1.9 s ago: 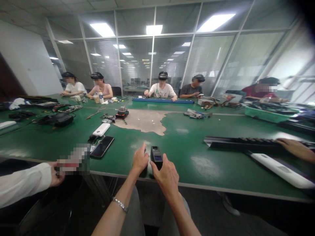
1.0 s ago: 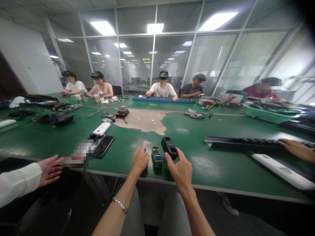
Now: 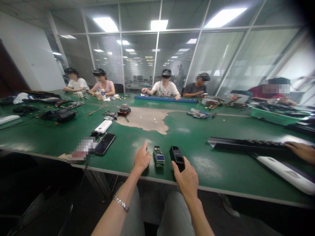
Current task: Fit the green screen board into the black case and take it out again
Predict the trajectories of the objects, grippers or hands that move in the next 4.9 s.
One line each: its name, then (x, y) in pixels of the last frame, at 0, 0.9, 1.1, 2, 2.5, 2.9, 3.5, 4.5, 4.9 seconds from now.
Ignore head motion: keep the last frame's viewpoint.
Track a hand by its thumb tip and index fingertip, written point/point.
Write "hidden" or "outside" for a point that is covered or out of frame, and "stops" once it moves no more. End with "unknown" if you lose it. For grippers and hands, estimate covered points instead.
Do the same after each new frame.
black plastic case: (177, 158) (160, 152) (160, 154) (159, 157) (162, 149) (178, 152) (179, 157) (179, 156) (163, 151)
right hand: (175, 162)/(184, 157) (158, 156)/(167, 150) (158, 157)/(167, 151) (156, 161)/(167, 153) (161, 153)/(170, 147) (176, 156)/(185, 150) (176, 162)/(190, 155) (178, 159)/(185, 156) (161, 155)/(169, 151)

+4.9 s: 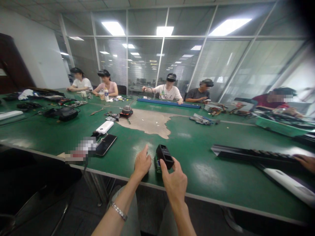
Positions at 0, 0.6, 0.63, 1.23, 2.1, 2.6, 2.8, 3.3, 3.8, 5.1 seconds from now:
black plastic case: (165, 157) (161, 159) (161, 159) (160, 162) (177, 154) (182, 165) (183, 165) (181, 164) (166, 155) (160, 161)
right hand: (163, 161)/(172, 157) (159, 163)/(169, 159) (159, 164)/(169, 159) (157, 167)/(167, 162) (176, 161)/(183, 155) (180, 169)/(191, 164) (178, 169)/(196, 163) (181, 170)/(189, 165) (165, 161)/(172, 157) (158, 164)/(170, 156)

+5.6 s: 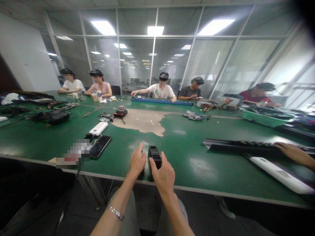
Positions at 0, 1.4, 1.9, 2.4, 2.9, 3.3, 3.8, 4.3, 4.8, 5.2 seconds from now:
black plastic case: (155, 157) (178, 160) (177, 160) (158, 153) (156, 158) (155, 158) (155, 158) (154, 155) (173, 157) (173, 160)
right hand: (152, 159)/(163, 152) (175, 164)/(191, 158) (175, 163)/(189, 157) (157, 156)/(170, 149) (154, 162)/(165, 153) (152, 161)/(165, 151) (151, 161)/(164, 153) (151, 158)/(164, 151) (171, 161)/(184, 154) (171, 164)/(184, 156)

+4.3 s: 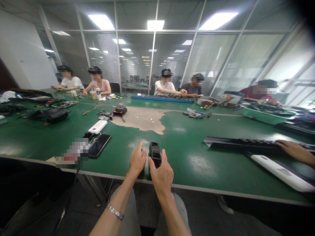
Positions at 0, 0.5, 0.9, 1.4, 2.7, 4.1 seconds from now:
black plastic case: (155, 154) (174, 156) (174, 159) (174, 159) (154, 157) (163, 147)
right hand: (151, 158)/(164, 150) (172, 160)/(186, 153) (172, 163)/(185, 155) (172, 163)/(186, 156) (153, 162)/(165, 153) (161, 153)/(175, 144)

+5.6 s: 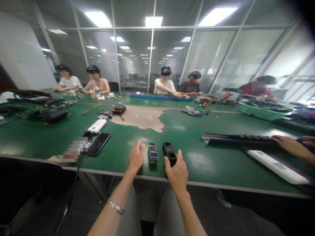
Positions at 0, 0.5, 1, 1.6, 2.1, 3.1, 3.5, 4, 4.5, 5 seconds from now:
black plastic case: (170, 153) (158, 147) (153, 152) (165, 144) (169, 154) (157, 147) (154, 148) (153, 150) (153, 152) (167, 144)
left hand: (144, 145)/(141, 140) (137, 146)/(137, 138) (139, 151)/(141, 143) (141, 155)/(146, 149) (147, 165)/(151, 149) (152, 166)/(154, 152) (151, 165)/(147, 146) (150, 166)/(147, 149) (149, 164)/(146, 151) (154, 165)/(149, 152)
right hand: (168, 157)/(181, 150) (156, 149)/(171, 141) (151, 156)/(163, 147) (163, 149)/(178, 141) (167, 158)/(181, 150) (155, 151)/(170, 141) (152, 151)/(166, 142) (152, 154)/(166, 143) (151, 156)/(163, 145) (164, 149)/(179, 139)

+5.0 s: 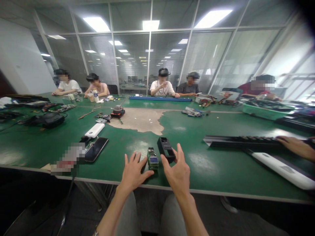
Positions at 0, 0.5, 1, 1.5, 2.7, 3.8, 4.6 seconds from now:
black plastic case: (166, 149) (175, 159) (174, 160) (157, 152) (153, 159) (174, 158) (173, 159)
right hand: (164, 155)/(179, 144) (173, 163)/(188, 154) (173, 164)/(188, 154) (154, 155)/(170, 144) (151, 164)/(166, 152) (171, 161)/(186, 153) (171, 163)/(187, 155)

